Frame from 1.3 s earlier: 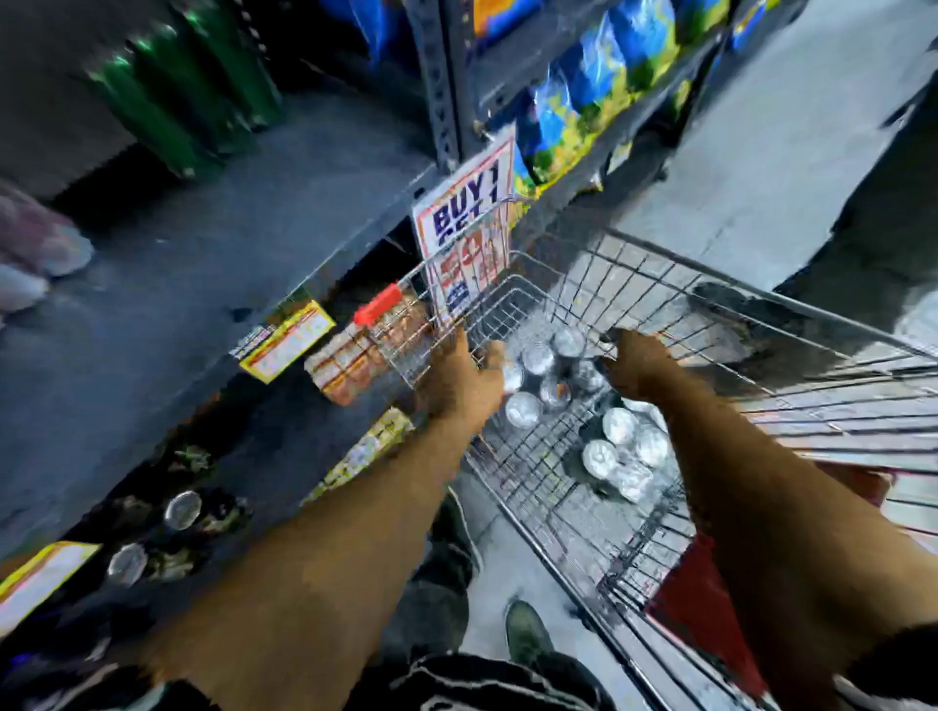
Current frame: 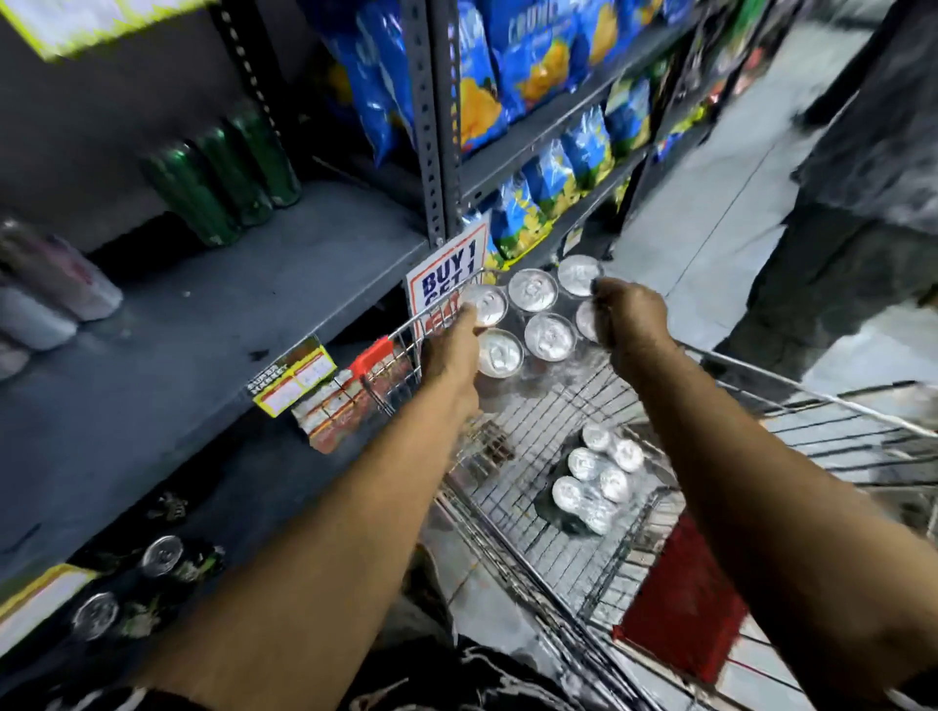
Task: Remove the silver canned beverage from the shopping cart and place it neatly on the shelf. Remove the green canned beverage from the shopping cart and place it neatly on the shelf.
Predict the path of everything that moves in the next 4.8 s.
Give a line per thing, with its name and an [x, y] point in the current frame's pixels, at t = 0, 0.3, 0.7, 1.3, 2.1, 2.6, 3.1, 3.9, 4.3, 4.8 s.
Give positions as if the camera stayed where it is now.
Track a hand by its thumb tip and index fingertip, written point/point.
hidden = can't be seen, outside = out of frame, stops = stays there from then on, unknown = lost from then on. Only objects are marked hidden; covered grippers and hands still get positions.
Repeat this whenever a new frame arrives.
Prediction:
six-pack of silver cans: [533, 330] [477, 302] [298, 293] [145, 331] [127, 332] stops
six-pack of green cans: [594, 481] [594, 481] [594, 481] [594, 481] [594, 481] [594, 467] [581, 475] [506, 328] [340, 228] [297, 216]
left hand: [475, 300]/[491, 321] [381, 259]/[391, 289] [149, 271]/[175, 301] outside [513, 354]/[491, 338] unknown
right hand: [590, 286]/[597, 293] [527, 220]/[521, 231] [328, 198]/[324, 213] [136, 238]/[145, 248] [611, 373]/[629, 375] [608, 433]/[617, 421] [589, 429]/[599, 437] [543, 261]/[546, 280] [375, 171]/[404, 167] [323, 175]/[339, 171]

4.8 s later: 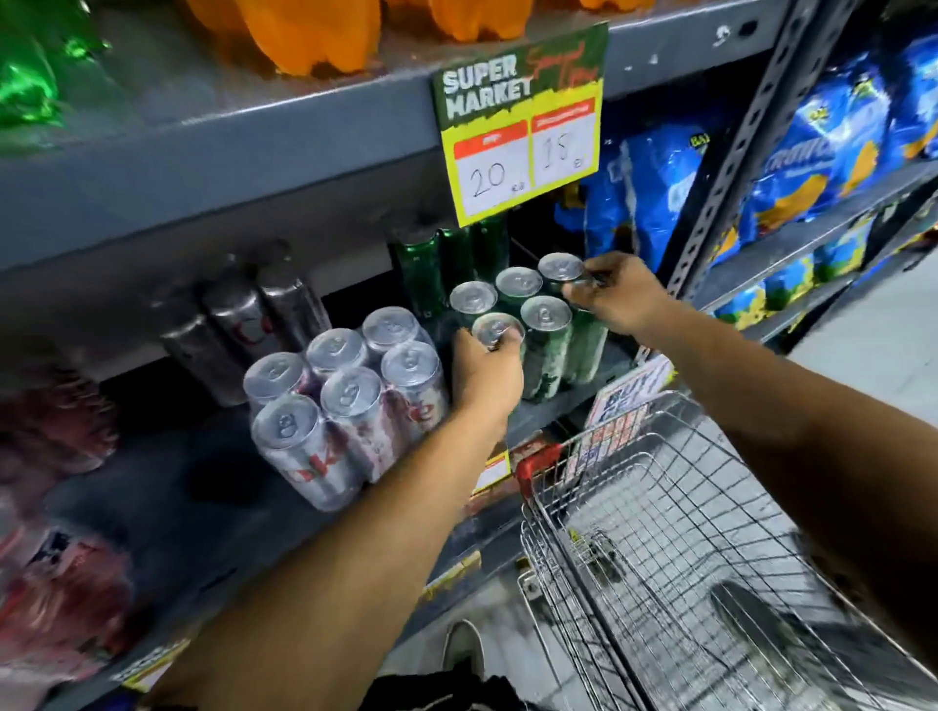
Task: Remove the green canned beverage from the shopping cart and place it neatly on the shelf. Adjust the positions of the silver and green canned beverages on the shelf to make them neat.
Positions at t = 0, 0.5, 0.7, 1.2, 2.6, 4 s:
six-pack of silver cans: [349, 408] [349, 408] [359, 402] [320, 428] [296, 452] [285, 454]
left hand: [514, 330]/[497, 337] [330, 509]/[262, 496] [292, 434]/[307, 434] [187, 467]/[242, 457] [145, 490]/[188, 480] [493, 346]/[491, 366]
right hand: [563, 290]/[577, 288] [402, 407]/[429, 358] [398, 356]/[412, 359] [347, 370]/[353, 385] [337, 386]/[361, 378] [599, 286]/[589, 291]

